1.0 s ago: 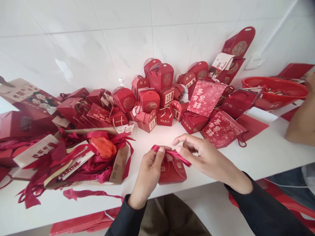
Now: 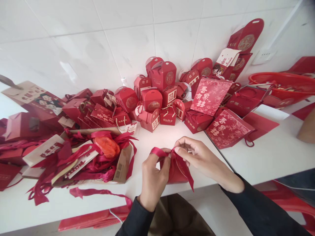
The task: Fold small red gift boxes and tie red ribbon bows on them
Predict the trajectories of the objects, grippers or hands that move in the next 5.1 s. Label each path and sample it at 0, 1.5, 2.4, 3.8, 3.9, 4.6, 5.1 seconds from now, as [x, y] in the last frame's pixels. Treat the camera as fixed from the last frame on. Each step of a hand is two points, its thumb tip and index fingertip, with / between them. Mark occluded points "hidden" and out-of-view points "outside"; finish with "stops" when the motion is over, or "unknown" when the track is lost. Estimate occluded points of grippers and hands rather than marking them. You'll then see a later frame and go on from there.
small flat red gift box with gold characters: [175, 170] [177, 170] [175, 169] [181, 174] [183, 175] [178, 175] [176, 179]
red satin ribbon: [171, 155] [176, 154] [175, 160] [178, 163] [176, 154] [178, 165] [175, 163]
left hand: [169, 156]/[172, 153] [172, 159]/[176, 158] [154, 164]/[162, 169] [170, 154]/[175, 157] [176, 158]/[180, 161] [158, 158]/[161, 167] [165, 156]/[169, 164]
right hand: [175, 147]/[175, 152] [187, 143]/[186, 155] [195, 146]/[195, 151] [186, 142]/[187, 152] [182, 143]/[181, 149] [198, 163]/[193, 156] [171, 167]/[173, 174]

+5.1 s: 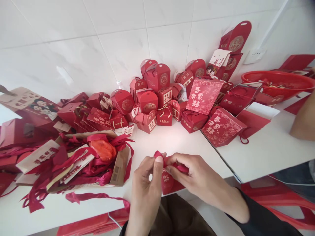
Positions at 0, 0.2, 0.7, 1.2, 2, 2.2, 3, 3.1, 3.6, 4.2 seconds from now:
small flat red gift box with gold characters: [171, 179] [170, 176] [172, 173] [173, 173] [173, 176] stops
left hand: [159, 156]/[164, 165] [155, 162]/[153, 151] [160, 161]/[163, 164] [168, 160]/[171, 163] [168, 155]/[170, 165] [174, 164]/[176, 166] [166, 154]/[169, 162] [167, 156]/[169, 161] [163, 164]/[169, 158] [163, 166]/[156, 156]
right hand: [166, 167]/[168, 173] [170, 162]/[172, 169] [186, 157]/[180, 151] [183, 158]/[179, 159] [174, 160]/[166, 162] [173, 159]/[164, 160] [171, 161]/[169, 161] [173, 165]/[168, 157] [170, 161]/[165, 157] [173, 161]/[170, 165]

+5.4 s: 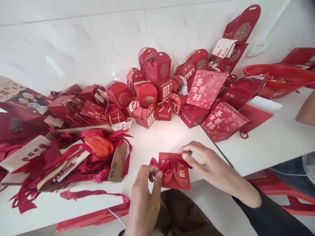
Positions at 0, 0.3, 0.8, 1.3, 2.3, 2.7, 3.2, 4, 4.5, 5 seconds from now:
small flat red gift box with gold characters: [174, 172] [173, 173] [174, 172] [174, 174] [177, 179] [172, 167] [174, 167] [173, 170] stops
red satin ribbon: [169, 165] [170, 164] [173, 161] [176, 158] [180, 169] [177, 161] [174, 155] [172, 154] [171, 155] [168, 156]
left hand: [158, 171]/[158, 177] [161, 169]/[161, 168] [155, 161]/[158, 158] [171, 165]/[177, 158] [164, 158]/[170, 159] [152, 155]/[159, 156] [162, 146]/[168, 143] [166, 150]/[174, 150] [173, 154]/[173, 163] [170, 150]/[168, 167]
right hand: [182, 153]/[179, 156] [171, 164]/[169, 162] [176, 154]/[178, 161] [173, 158]/[178, 165] [195, 168]/[192, 166] [199, 159]/[196, 163] [183, 152]/[175, 153] [181, 156]/[167, 156] [175, 148]/[163, 141] [173, 147]/[167, 149]

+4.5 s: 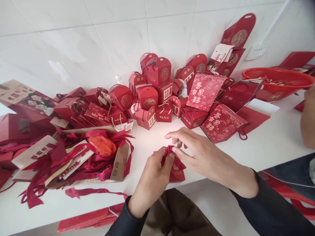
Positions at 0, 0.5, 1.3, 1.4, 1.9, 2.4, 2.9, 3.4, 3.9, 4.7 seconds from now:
red satin ribbon: [171, 153] [168, 155] [164, 153] [164, 153] [165, 155] [165, 156] [169, 159] [167, 157] [167, 164] [166, 163]
left hand: [174, 153]/[173, 162] [171, 149]/[169, 165] [165, 148]/[170, 145] [165, 147]/[171, 146] [167, 155]/[169, 147] [161, 159]/[167, 145] [159, 160]/[170, 153] [158, 160]/[165, 158] [153, 174]/[159, 169] [147, 169]/[145, 162]
right hand: [175, 147]/[164, 141] [174, 147]/[167, 148] [170, 153]/[170, 156] [169, 154]/[170, 157] [168, 154]/[167, 153] [169, 152]/[164, 150] [169, 149]/[162, 153] [169, 152]/[170, 157] [178, 152]/[178, 156] [184, 152]/[182, 152]

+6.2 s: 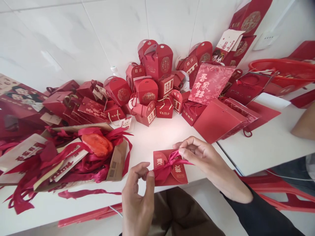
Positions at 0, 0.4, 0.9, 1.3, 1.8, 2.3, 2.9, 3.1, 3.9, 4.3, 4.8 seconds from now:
left hand: [149, 172]/[146, 167] [148, 175]/[144, 168] [154, 180]/[152, 171] [158, 177]/[163, 178] [158, 178]/[164, 179] [151, 178]/[149, 171] [150, 174]/[151, 176] [149, 175]/[149, 177] [154, 177]/[159, 177] [155, 180]/[160, 180] [156, 179]/[161, 179]
right hand: [179, 147]/[180, 151] [178, 146]/[182, 151] [183, 146]/[181, 145] [178, 150]/[178, 154] [182, 147]/[179, 150] [184, 148]/[176, 143] [177, 150]/[182, 155] [178, 147]/[183, 152] [175, 150]/[175, 154] [176, 148]/[176, 152] [177, 146]/[177, 149]

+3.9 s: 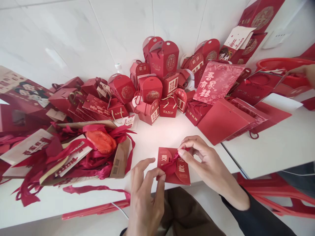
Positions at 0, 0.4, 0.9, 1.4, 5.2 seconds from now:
left hand: [157, 176]/[162, 176] [159, 179]/[163, 179] [160, 178]/[165, 178] [154, 172]/[154, 173] unknown
right hand: [179, 150]/[179, 153] [181, 147]/[180, 151] [181, 145]/[181, 148] [184, 152]/[182, 151] [212, 151]/[208, 148]

